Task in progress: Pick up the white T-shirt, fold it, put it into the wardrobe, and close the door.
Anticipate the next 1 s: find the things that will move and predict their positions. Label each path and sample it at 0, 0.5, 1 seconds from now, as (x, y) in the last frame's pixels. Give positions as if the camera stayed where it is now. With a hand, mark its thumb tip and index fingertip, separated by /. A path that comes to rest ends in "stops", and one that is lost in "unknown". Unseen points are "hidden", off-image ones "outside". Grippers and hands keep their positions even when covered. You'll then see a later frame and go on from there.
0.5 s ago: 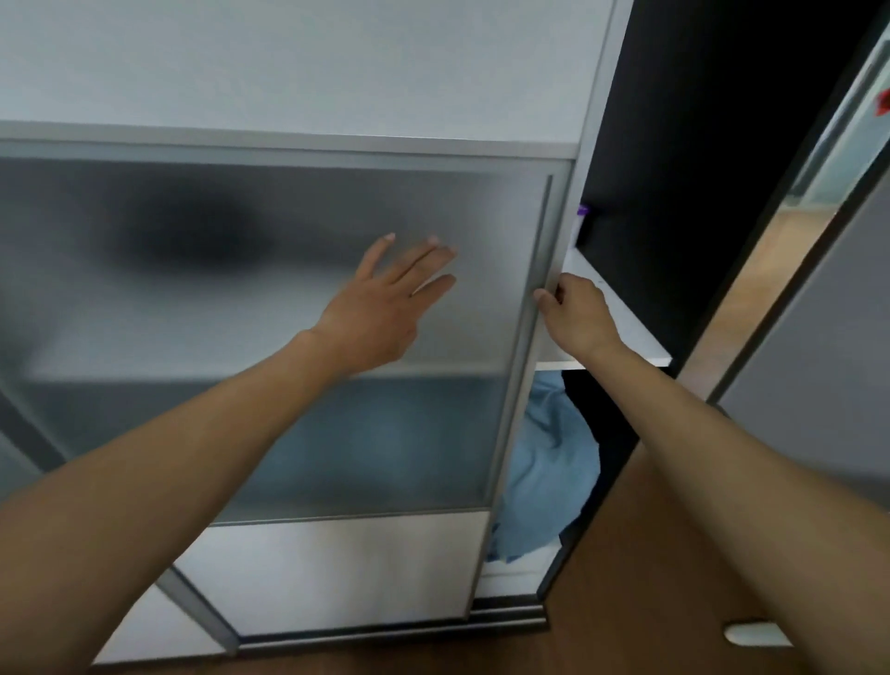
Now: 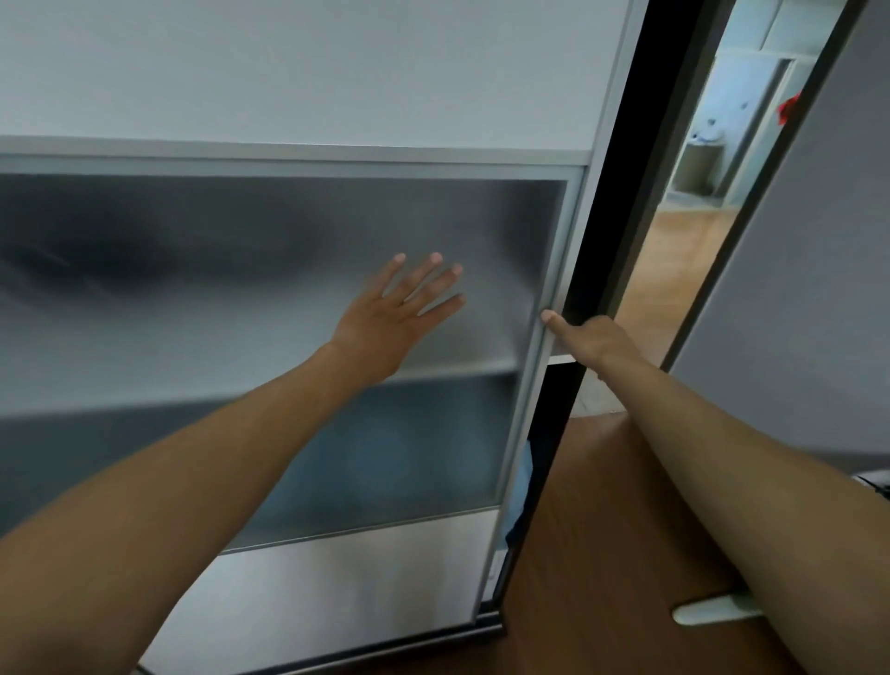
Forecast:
white sliding wardrobe door with frosted glass panel: (257, 345) (329, 341) (327, 342)
left hand: (398, 319)/(459, 288) (452, 335)/(517, 295) (466, 350)/(500, 309)
right hand: (544, 309)/(577, 341) (591, 340)/(592, 343) (580, 347)/(595, 339)

